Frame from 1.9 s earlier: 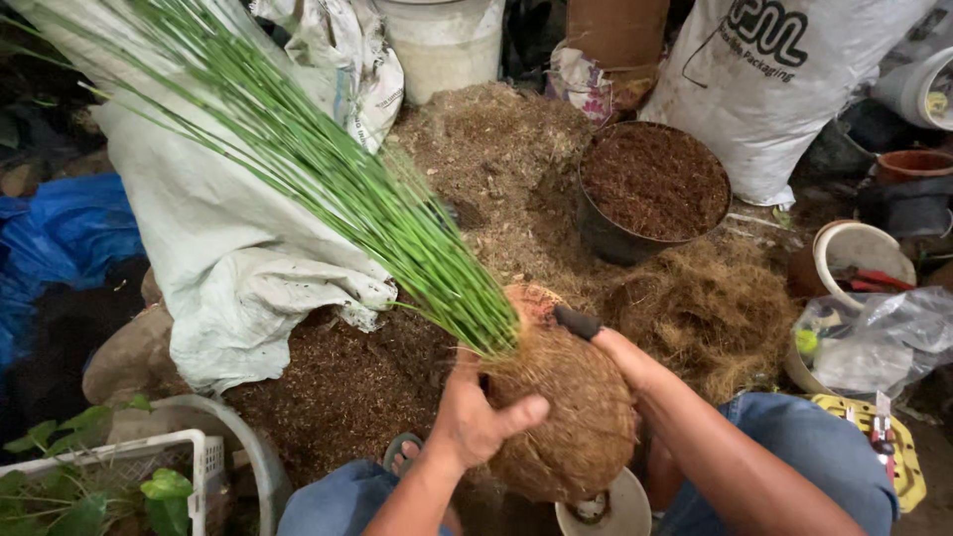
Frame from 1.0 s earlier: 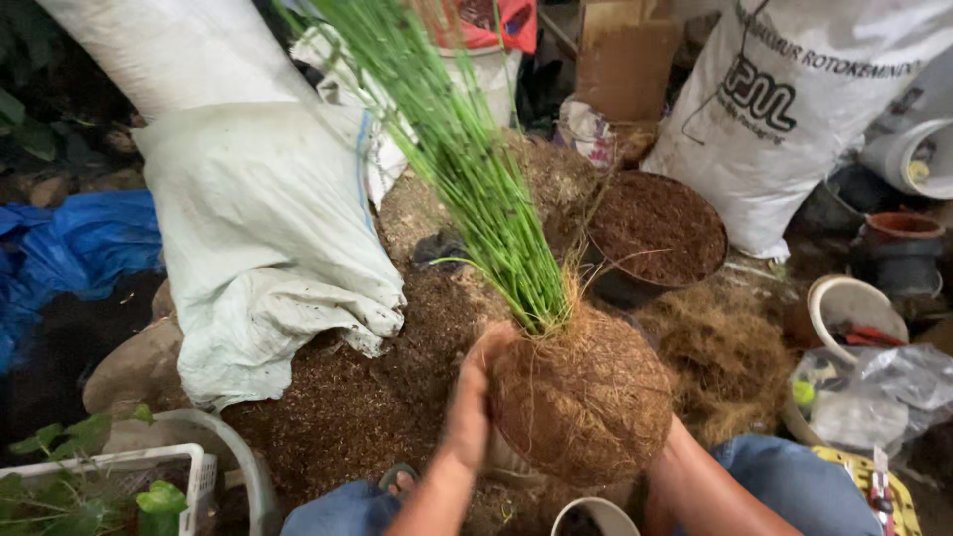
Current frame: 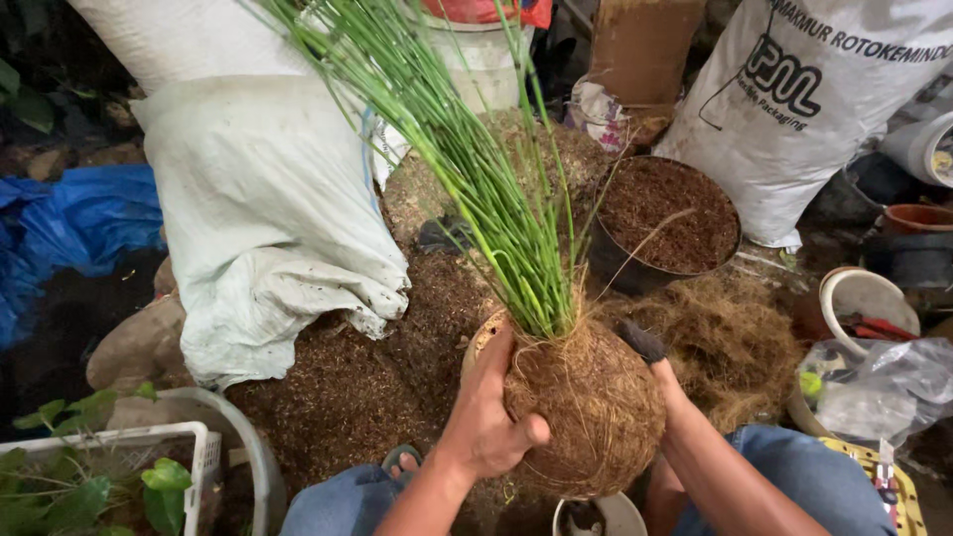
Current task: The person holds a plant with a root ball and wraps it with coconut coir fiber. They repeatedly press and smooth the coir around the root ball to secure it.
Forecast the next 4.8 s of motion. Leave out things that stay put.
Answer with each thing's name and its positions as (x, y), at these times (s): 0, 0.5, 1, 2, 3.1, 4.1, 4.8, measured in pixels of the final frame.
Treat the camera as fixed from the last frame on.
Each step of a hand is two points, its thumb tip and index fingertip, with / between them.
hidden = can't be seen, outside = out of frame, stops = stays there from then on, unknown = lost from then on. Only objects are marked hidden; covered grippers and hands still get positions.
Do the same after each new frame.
green reed plant with coir-wrapped root ball: (584, 399) (572, 405) (572, 413) (475, 366) (497, 453) (394, 316) (457, 347)
spool of black thread: (642, 341) (616, 347) (611, 351) (600, 379) (617, 269) (701, 241) hidden
left hand: (548, 421)/(506, 316) (560, 428)/(534, 324) (566, 424)/(547, 328) (406, 331)/(401, 287) (419, 430)/(452, 361) (289, 280)/(339, 249) (359, 291)/(388, 277)
right hand: (631, 336)/(592, 331) (612, 342)/(577, 347) (606, 349)/(573, 347) (601, 378)/(575, 380) (624, 281)/(624, 274) (697, 235)/(690, 231) (537, 324)/(524, 306)

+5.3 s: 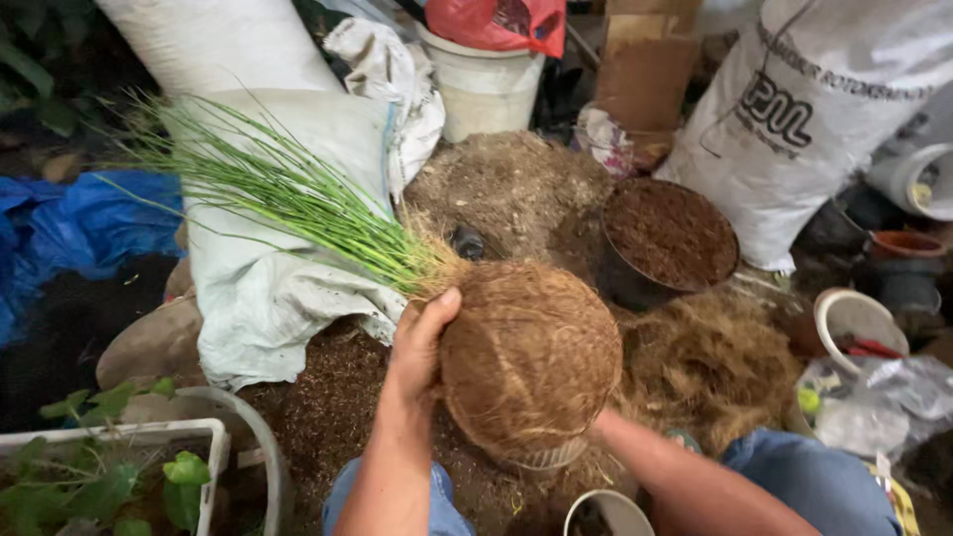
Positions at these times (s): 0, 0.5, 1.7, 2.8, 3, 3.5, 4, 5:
green reed plant with coir-wrapped root ball: (527, 354) (543, 372) (545, 385) (532, 372) (524, 371) (531, 390) (531, 386) (524, 376)
spool of black thread: hidden (600, 289) hidden hidden (566, 460) (558, 351) (551, 257) (532, 480)
left hand: (452, 294)/(467, 281) (534, 338)/(520, 309) (532, 350)/(526, 321) (497, 336)/(498, 294) (508, 342)/(502, 309) (509, 350)/(508, 309) (518, 354)/(513, 307) (495, 338)/(501, 301)
right hand: (544, 396)/(527, 370) (650, 333)/(604, 298) (538, 357)/(532, 344) (557, 477)/(535, 455) (602, 493)/(592, 465) (525, 419)/(512, 403) (562, 289)/(556, 263) (548, 483)/(516, 459)

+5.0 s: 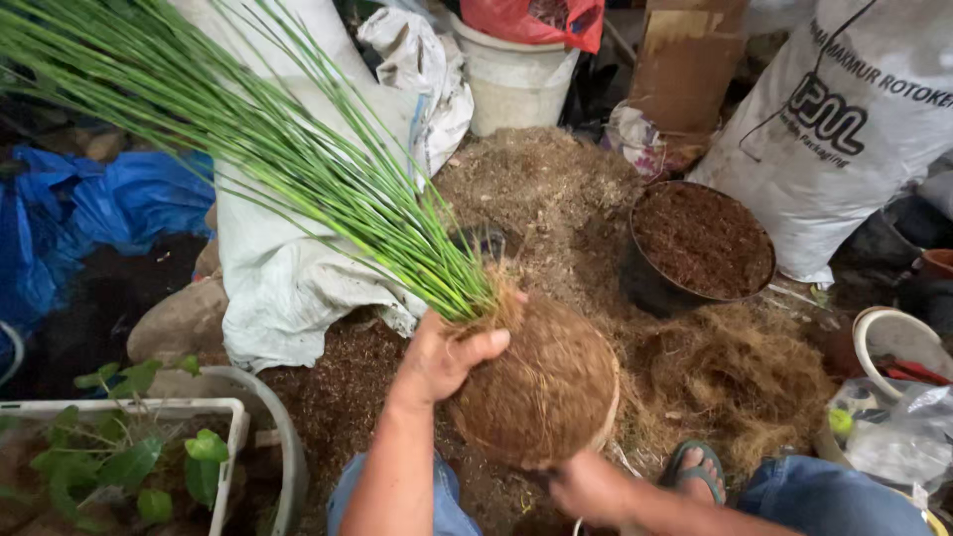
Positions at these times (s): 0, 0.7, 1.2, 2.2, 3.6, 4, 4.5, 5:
green reed plant with coir-wrapped root ball: (533, 380) (531, 382) (545, 405) (520, 385) (528, 343) (540, 347) (549, 382) (540, 392)
spool of black thread: (539, 479) (546, 374) (551, 301) (569, 513) (530, 502) (590, 416) (676, 294) hidden
left hand: (504, 340)/(513, 301) (491, 339)/(507, 298) (500, 362)/(521, 314) (450, 340)/(472, 295) (433, 318)/(463, 280) (450, 318)/(481, 284) (464, 334)/(487, 298) (459, 347)/(481, 299)
right hand: (555, 484)/(524, 458) (563, 481)/(520, 441) (546, 307)/(537, 294) (645, 505)/(620, 475) (568, 494)/(557, 488) (566, 287)/(558, 282) (666, 302)/(654, 291) (575, 497)/(561, 492)

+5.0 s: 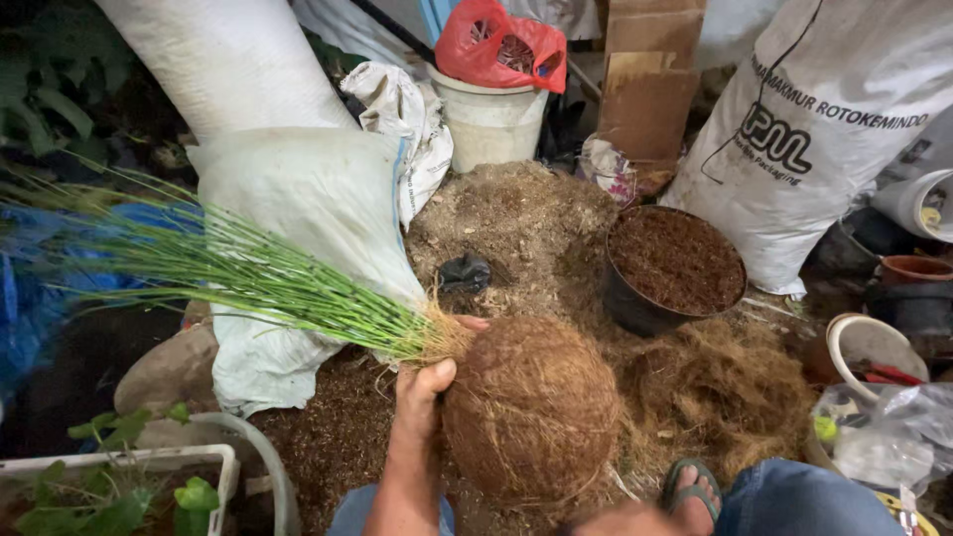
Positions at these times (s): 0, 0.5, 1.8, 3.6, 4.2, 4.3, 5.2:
green reed plant with coir-wrapped root ball: (529, 408) (557, 446) (536, 413) (519, 418) (516, 415) (513, 408) (508, 397)
spool of black thread: hidden hidden hidden hidden hidden (534, 525) (543, 507)
left hand: (449, 368)/(469, 322) (500, 392)/(522, 349) (483, 355)/(499, 331) (508, 380)/(500, 350) (502, 379)/(498, 351) (502, 371)/(495, 353) (500, 348)/(491, 333)
right hand: (572, 515)/(557, 510) (549, 368)/(541, 367) (564, 513)/(541, 495) unknown

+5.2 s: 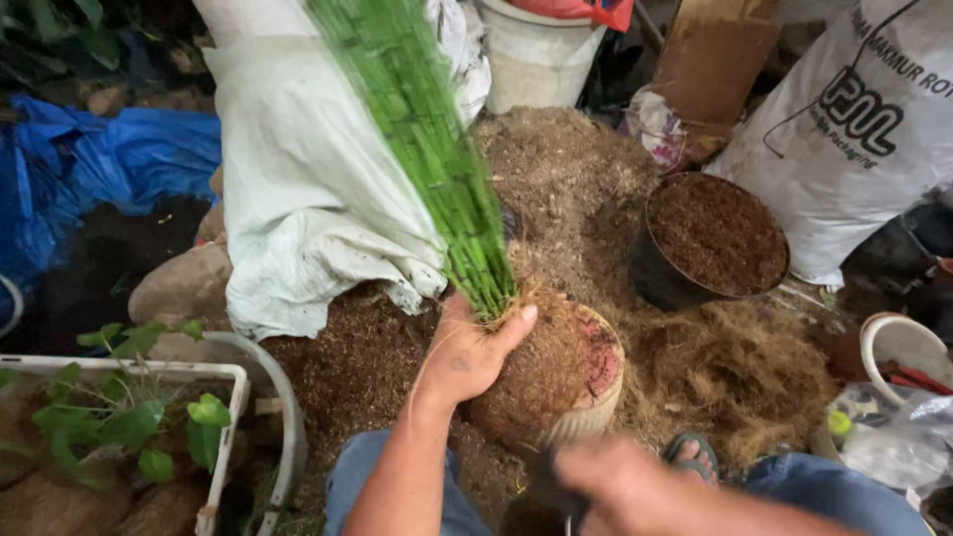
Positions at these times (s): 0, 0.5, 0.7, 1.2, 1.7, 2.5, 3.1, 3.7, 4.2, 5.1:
green reed plant with coir-wrapped root ball: (533, 366) (540, 383) (528, 368) (538, 400) (533, 376) (531, 373) (552, 409) (552, 420) (541, 401) (558, 435)
spool of black thread: (551, 476) (546, 486) (544, 490) (599, 323) (527, 498) (544, 518) (563, 393) (580, 276) (589, 485) (589, 307)
left hand: (532, 314)/(522, 296) (535, 327)/(538, 306) (522, 311)/(521, 295) (548, 341)/(549, 317) (530, 313)/(533, 298) (516, 312)/(521, 294) (528, 341)/(541, 322) (531, 360)/(544, 338) (524, 350)/(533, 327) (528, 384)/(540, 345)
right hand: (589, 496)/(575, 478) (556, 377)/(540, 364) (560, 499)/(548, 488) (597, 333)/(591, 317) (553, 512)/(536, 477) (581, 533)/(572, 504) (563, 401)/(542, 373) (586, 299)/(570, 282) (636, 497)/(613, 456) (588, 341)/(584, 334)

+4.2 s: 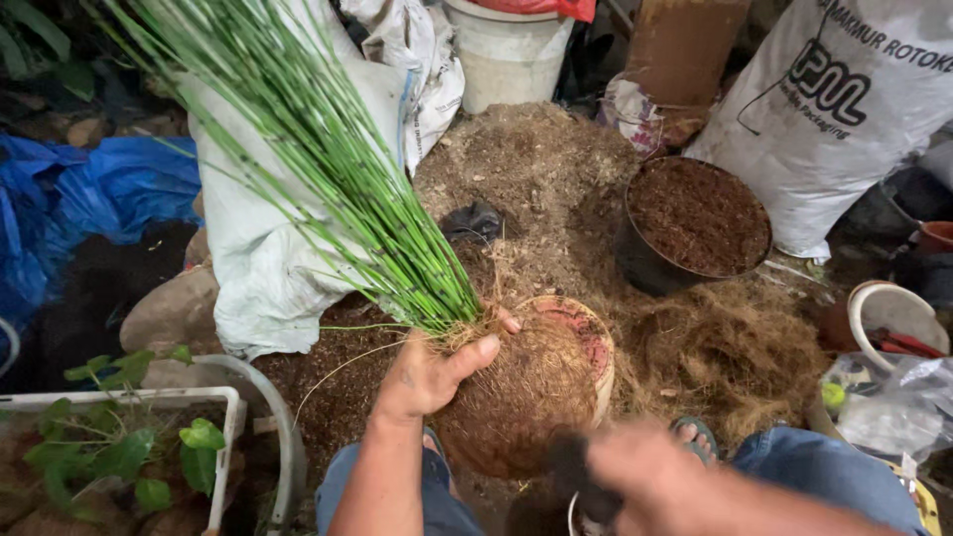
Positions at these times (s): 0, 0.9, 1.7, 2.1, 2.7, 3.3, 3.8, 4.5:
green reed plant with coir-wrapped root ball: (517, 395) (532, 426) (574, 388) (575, 384) (549, 349) (547, 339) (561, 358) (552, 363)
spool of black thread: (581, 473) (566, 298) (638, 320) (674, 248) (630, 300) (546, 449) (563, 367) (584, 270)
left hand: (497, 346)/(505, 322) (500, 378)/(510, 339) (547, 346)/(543, 335) (538, 348)/(538, 323) (513, 308)/(508, 294) (507, 301)/(501, 286) (501, 313)/(506, 300) (495, 315)/(501, 300)
right hand: (628, 482)/(602, 443) (567, 332)/(563, 325) (635, 312)/(622, 317) (663, 266)/(652, 252) (625, 328)/(610, 314) (566, 463)/(553, 439) (563, 331)/(550, 320) (581, 288)/(566, 269)

